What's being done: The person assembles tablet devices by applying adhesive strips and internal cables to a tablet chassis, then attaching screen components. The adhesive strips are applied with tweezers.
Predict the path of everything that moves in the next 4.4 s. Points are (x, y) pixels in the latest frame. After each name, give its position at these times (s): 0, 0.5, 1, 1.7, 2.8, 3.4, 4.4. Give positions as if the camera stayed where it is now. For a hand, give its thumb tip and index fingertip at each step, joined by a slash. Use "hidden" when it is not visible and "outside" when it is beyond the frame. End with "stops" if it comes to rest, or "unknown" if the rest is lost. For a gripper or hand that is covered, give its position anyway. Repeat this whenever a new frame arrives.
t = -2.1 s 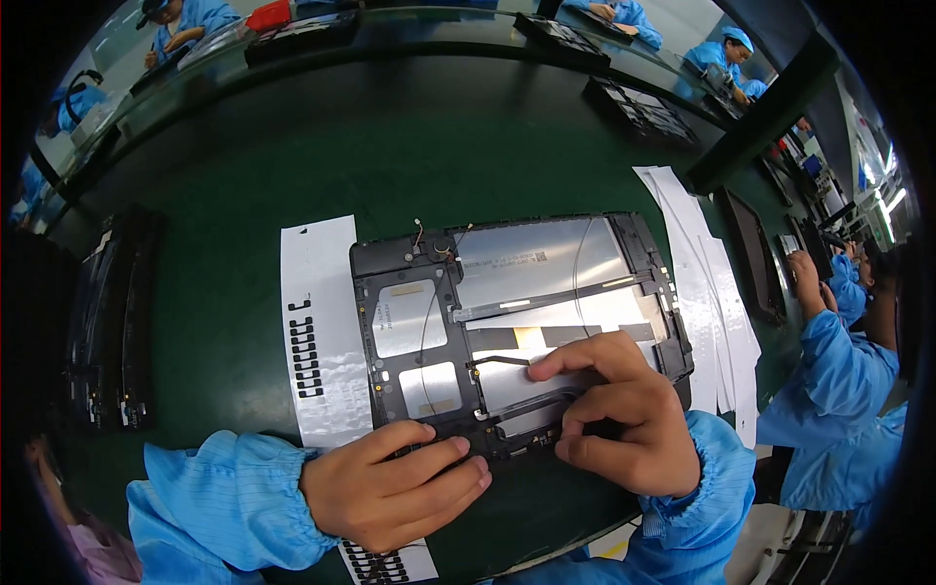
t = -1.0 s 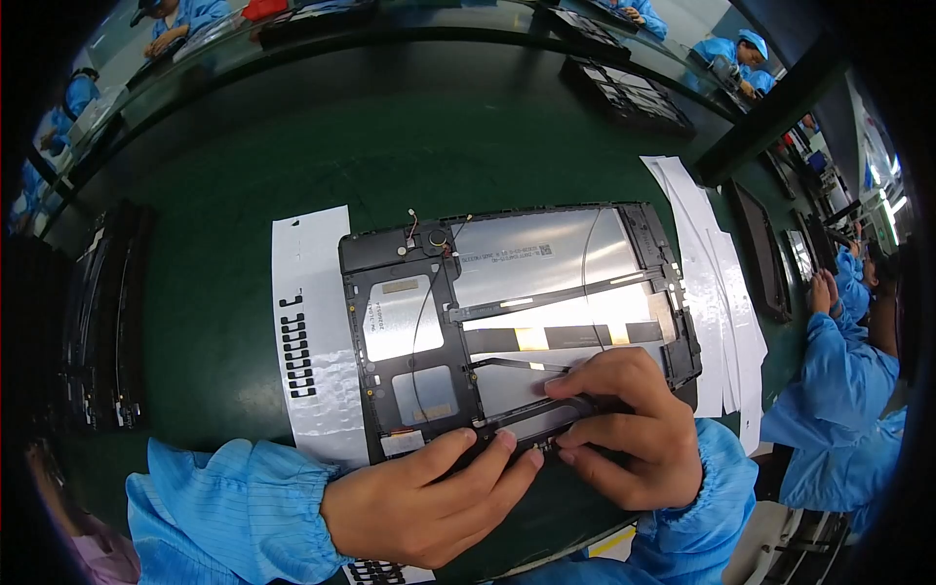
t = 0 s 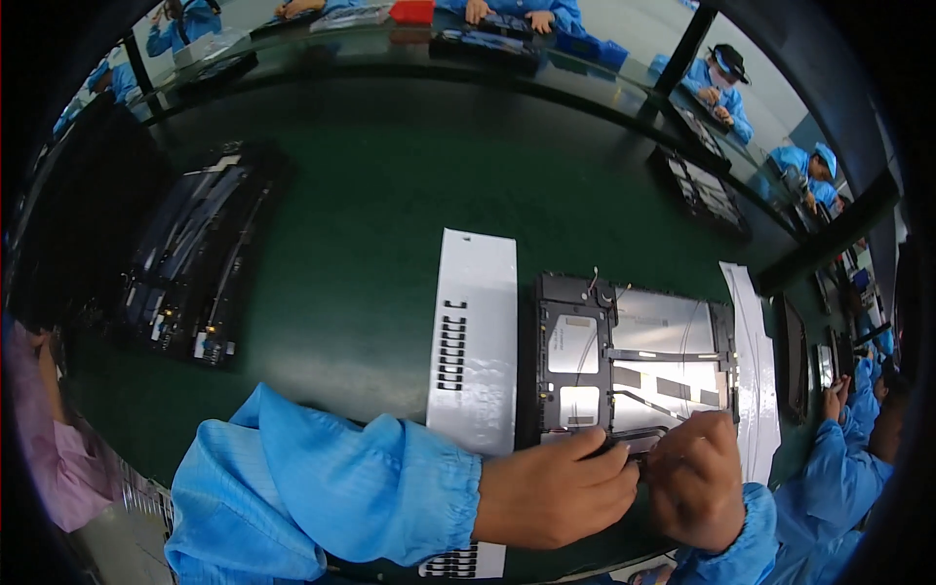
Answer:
tablet chassis in black foam tray: (636, 363) (617, 368) (617, 368) (617, 368) (602, 373) (603, 370) (600, 365)
small black adhesive strip: (455, 304) (463, 305) (470, 306) (656, 318) (708, 447) (710, 443) (709, 438)
left hand: (602, 508)/(624, 492) (462, 314)/(482, 291) (461, 307)/(476, 285) (431, 303)/(457, 273) (632, 487)/(653, 481) (658, 480)/(670, 470) (657, 482)/(675, 469)
right hand: (663, 482)/(661, 471) (505, 296)/(511, 295) (487, 296)/(496, 298) (667, 312)/(660, 308) (711, 456)/(717, 453) stops

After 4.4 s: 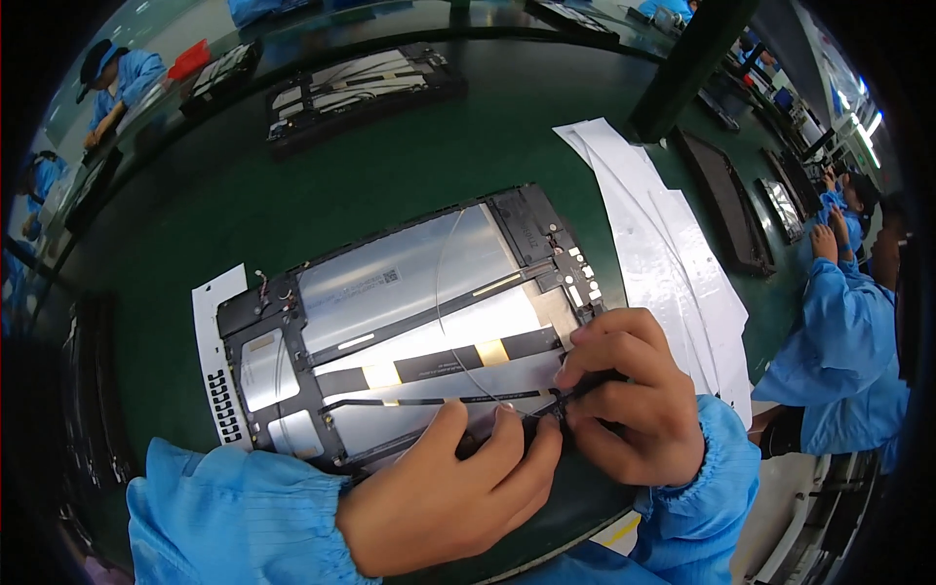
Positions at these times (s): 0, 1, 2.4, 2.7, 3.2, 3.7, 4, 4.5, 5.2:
tablet chassis in black foam tray: (417, 339) (416, 350) (127, 356) (82, 388) (103, 390) (108, 396) (107, 397) (116, 396) (93, 405)
left hand: (499, 486)/(528, 458) (344, 509)/(274, 403) (196, 551)/(96, 471) (126, 475)/(85, 472) (133, 466)/(100, 479) (156, 489)/(105, 490) (106, 481)/(93, 472) (91, 475)/(94, 465) (193, 305)/(172, 277)
right hand: (586, 424)/(588, 417) (559, 429)/(559, 407) (152, 47)/(187, 46) (55, 229)/(77, 229) (90, 254)/(107, 260) (104, 268)/(115, 271) (96, 255)/(109, 265) (111, 242)/(118, 261) (232, 142)/(258, 124)

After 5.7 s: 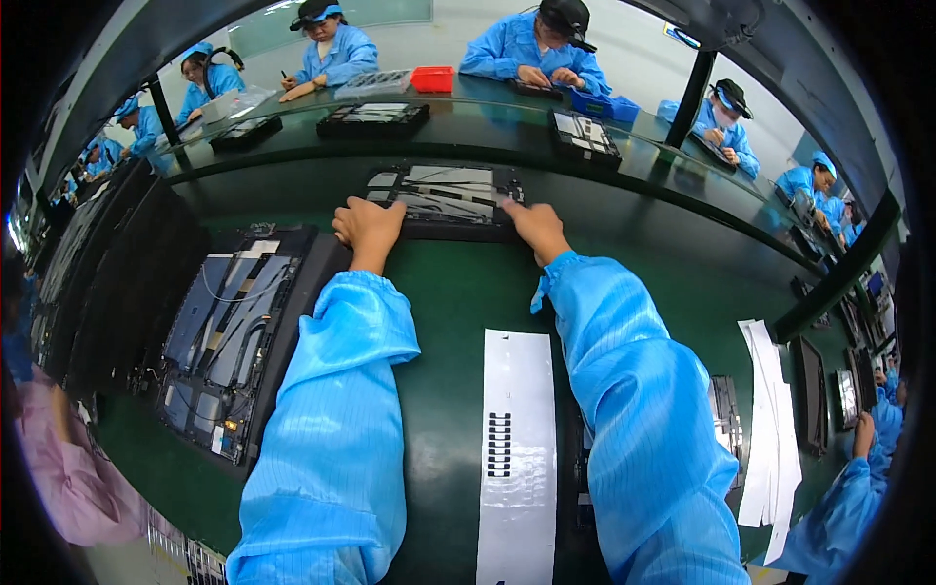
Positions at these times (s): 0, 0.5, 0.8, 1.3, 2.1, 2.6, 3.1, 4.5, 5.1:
tablet chassis in black foam tray: (445, 199) (675, 325) (663, 436) (666, 422) (666, 422) (666, 422) (659, 429) (649, 432) (661, 434)
small black adhesive strip: (499, 415) (499, 415) (499, 415) (500, 405) (502, 387) (700, 521) (651, 520) (646, 517) hidden
left hand: (402, 203)/(359, 204) (586, 354)/(531, 281) (571, 489)/(565, 420) (502, 417)/(516, 390) (495, 417)/(507, 385) (580, 506)/(621, 491) (576, 525)/(611, 514) (603, 530)/(629, 519) (482, 556)/(517, 524)
right hand: (507, 207)/(529, 216) (790, 326)/(783, 326) (758, 454)/(760, 446) (534, 410)/(539, 403) (511, 382)/(521, 371) (705, 522)/(711, 518) (663, 523)/(672, 515) (658, 528)/(666, 521) outside/(523, 582)

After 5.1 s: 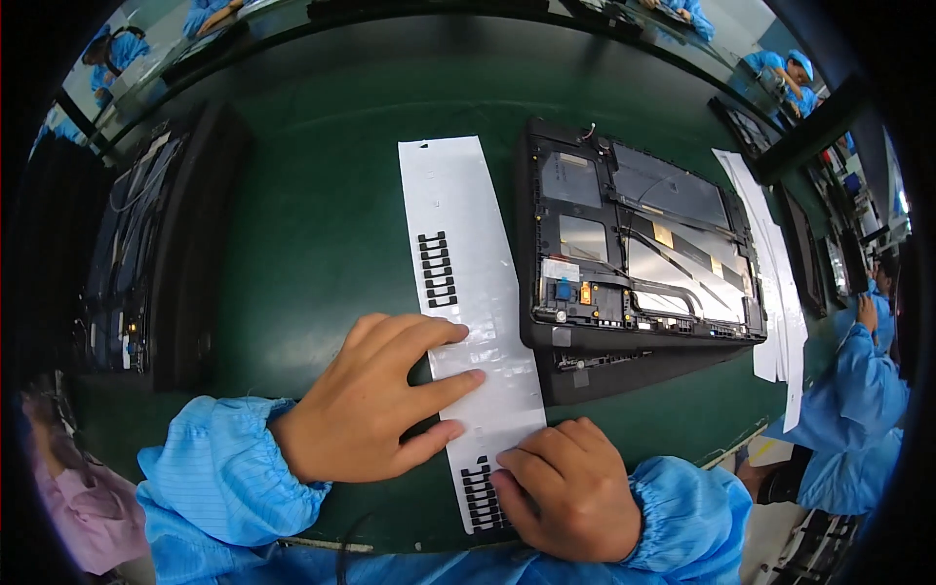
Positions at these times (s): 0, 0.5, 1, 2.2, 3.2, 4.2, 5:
tablet chassis in black foam tray: (643, 241) (643, 241) (643, 241) (645, 261) (633, 266) (650, 253) (139, 228)
left hand: (450, 437)/(483, 383) (454, 451)/(473, 386) (617, 440)/(661, 403) (679, 409)/(699, 372) (679, 402)/(693, 383) (555, 320)/(487, 209) (170, 383)/(110, 387)
right hand: (512, 476)/(509, 465) (482, 499)/(482, 471) (767, 365)/(769, 360) (727, 381)/(739, 362) (729, 370)/(739, 368) (734, 321)/(748, 281) (218, 36)/(230, 37)

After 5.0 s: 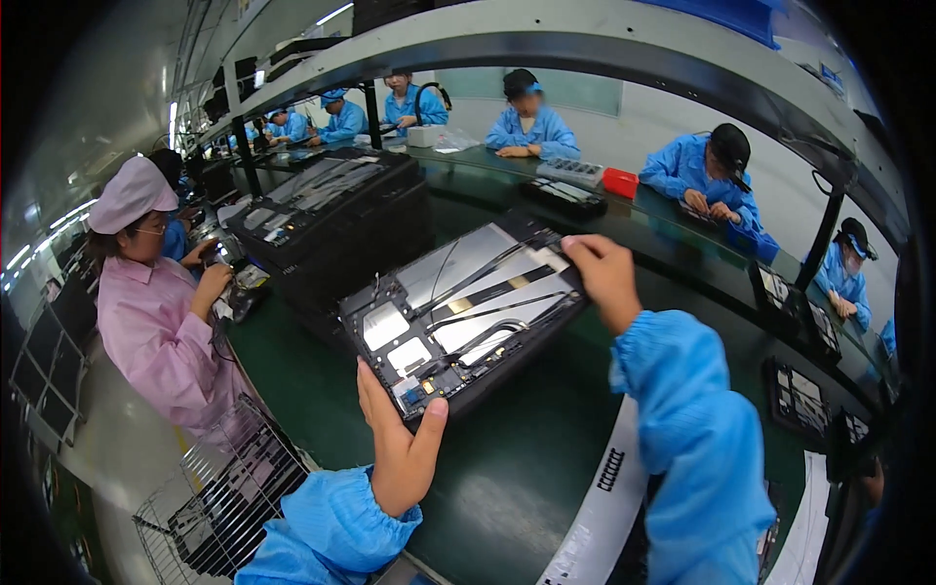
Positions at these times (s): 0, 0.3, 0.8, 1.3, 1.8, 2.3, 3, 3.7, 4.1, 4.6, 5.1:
tablet chassis in black foam tray: (465, 310) (439, 314) (456, 313) (440, 309) stops
tablet chassis in black foam tray: (799, 398) (799, 398) (799, 398) (799, 398) (799, 398) (799, 398) (737, 373) (745, 363) (716, 521) (736, 529) (734, 534)
left hand: (439, 403)/(371, 359) (422, 398)/(352, 362) (434, 380)/(376, 311) (464, 373)/(474, 327) (590, 505)/(607, 480) (593, 509)/(610, 480) (708, 371)/(688, 348) (716, 344)/(703, 313) (644, 558)/(671, 503) outside/(690, 559) outside
right hand: (564, 241)/(565, 242) (528, 239)/(529, 250) (545, 248)/(554, 261) (635, 297)/(646, 288) (636, 451)/(637, 453) (617, 446)/(619, 450) (786, 404)/(786, 407) (803, 401)/(797, 405) (785, 574)/(778, 580) outside outside

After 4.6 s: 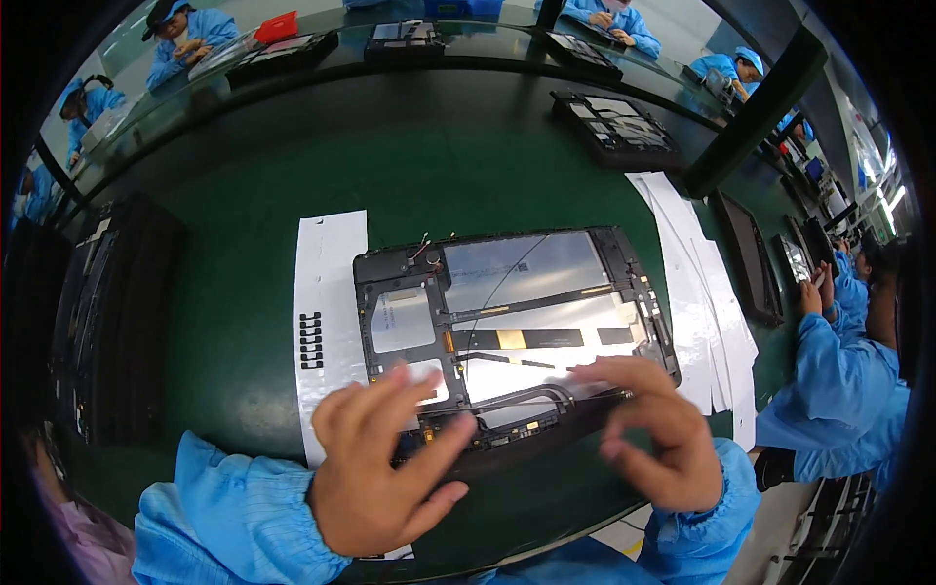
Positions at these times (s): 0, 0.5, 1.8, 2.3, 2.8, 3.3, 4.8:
tablet chassis in black foam tray: (512, 333) (521, 337) (537, 334) (555, 337) (573, 337) (625, 356) (664, 317)
left hand: (447, 485)/(449, 414) (470, 497)/(500, 457) (508, 485)/(533, 470) (526, 485)/(547, 468) (554, 475)/(574, 459) (475, 398)/(479, 335) (650, 443)/(673, 411)
right hand: (615, 453)/(616, 451) (573, 442)/(578, 434) (587, 438)/(590, 427) (600, 444)/(604, 430) (618, 440)/(622, 431) (595, 387)/(589, 377) (720, 381)/(722, 377)

